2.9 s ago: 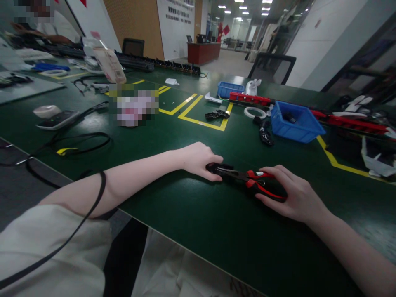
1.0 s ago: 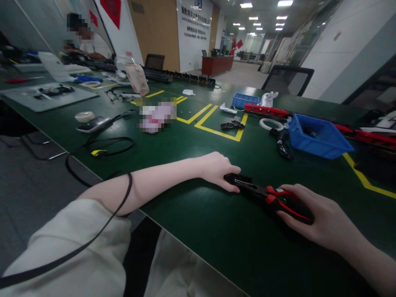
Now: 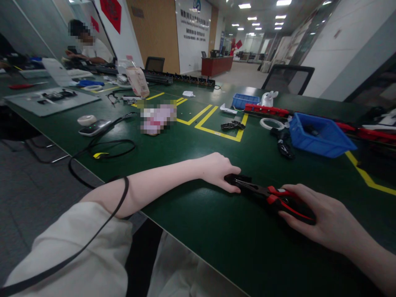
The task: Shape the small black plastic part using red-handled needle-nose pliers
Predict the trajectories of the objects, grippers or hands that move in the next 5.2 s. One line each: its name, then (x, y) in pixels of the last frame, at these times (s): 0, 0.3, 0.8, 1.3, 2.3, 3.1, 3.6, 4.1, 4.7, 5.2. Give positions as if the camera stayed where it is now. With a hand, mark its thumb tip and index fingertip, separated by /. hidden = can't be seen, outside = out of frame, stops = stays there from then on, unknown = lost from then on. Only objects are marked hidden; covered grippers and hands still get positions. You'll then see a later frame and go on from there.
red-handled needle-nose pliers: (273, 196) (274, 195) (273, 195) (271, 195) (281, 198) (287, 198) (278, 200) (279, 201) (277, 199) (275, 196)
small black plastic part: (237, 180) (237, 179) (237, 179) (237, 180) (236, 179) (237, 185) (235, 185) (232, 186) (234, 185) (229, 181)
left hand: (239, 193)/(228, 180) (239, 193)/(228, 179) (239, 192)/(228, 178) (238, 192)/(228, 178) (237, 191)/(235, 176) (236, 191)/(245, 181) (236, 206)/(226, 181) (228, 205)/(232, 175) (235, 211)/(254, 178) (227, 201)/(244, 178)
right hand: (281, 212)/(279, 191) (284, 213)/(280, 191) (282, 213)/(280, 192) (280, 213)/(278, 192) (288, 212)/(289, 187) (292, 212)/(296, 186) (286, 215)/(287, 190) (287, 214)/(289, 191) (285, 215)/(287, 190) (283, 214)/(283, 189)

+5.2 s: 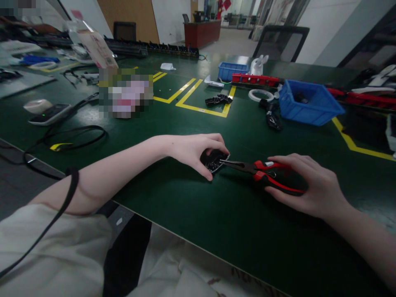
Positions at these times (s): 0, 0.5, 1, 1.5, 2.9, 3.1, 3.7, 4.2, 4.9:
small black plastic part: (213, 160) (216, 162) (214, 164) (216, 163) (225, 159) (226, 159) (228, 160) stops
left hand: (212, 180)/(230, 155) (212, 182)/(234, 158) (211, 183)/(234, 160) (214, 178)/(237, 158) (224, 168)/(217, 156) (225, 169)/(217, 157) (226, 170)/(218, 157) (224, 173)/(217, 158) (224, 173)/(218, 159)
right hand: (268, 186)/(269, 161) (265, 188)/(263, 162) (263, 189)/(261, 162) (264, 188)/(264, 165) (270, 183)/(271, 162) (272, 184)/(273, 163) (272, 182)/(273, 163) (275, 185)/(276, 160) (272, 187)/(273, 162)

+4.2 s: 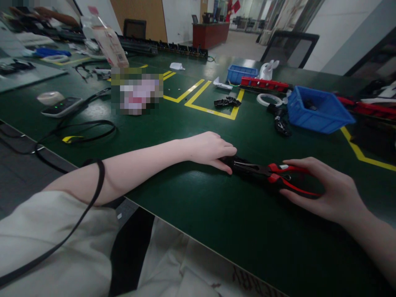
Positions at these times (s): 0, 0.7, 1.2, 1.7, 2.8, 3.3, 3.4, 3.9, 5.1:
red-handled needle-nose pliers: (275, 173) (273, 174) (276, 173) (282, 170) (278, 183) stops
left hand: (231, 174)/(225, 159) (231, 175)/(225, 160) (232, 174)/(225, 160) (232, 175)/(223, 161) (234, 183)/(214, 166) (235, 181)/(214, 167) (236, 181)/(214, 167) (233, 182)/(215, 165) (231, 178)/(216, 166)
right hand: (282, 190)/(285, 165) (280, 191)/(281, 167) (284, 189)/(284, 166) (287, 186)/(286, 166) (287, 196)/(281, 172) (290, 197)/(280, 173) (290, 196)/(280, 173) (286, 192)/(281, 173) (284, 197)/(281, 173)

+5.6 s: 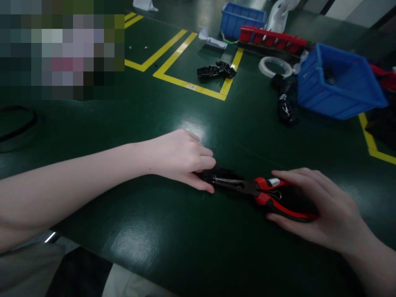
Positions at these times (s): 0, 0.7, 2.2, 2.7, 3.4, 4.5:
red-handled needle-nose pliers: (263, 191) (272, 191) (293, 186) (323, 203) (297, 205) (288, 206)
small black plastic part: (217, 177) (219, 180) (231, 171) (244, 188) (245, 201) (243, 199)
left hand: (210, 190)/(192, 172) (210, 194)/(193, 170) (235, 183)/(237, 168) (250, 204)/(250, 187) (256, 226)/(256, 202) (263, 227)/(246, 195)
right hand: (270, 211)/(272, 176) (279, 206)/(273, 171) (285, 199)/(306, 170) (338, 221)/(326, 187) (322, 203)/(304, 189) (311, 202)/(292, 194)

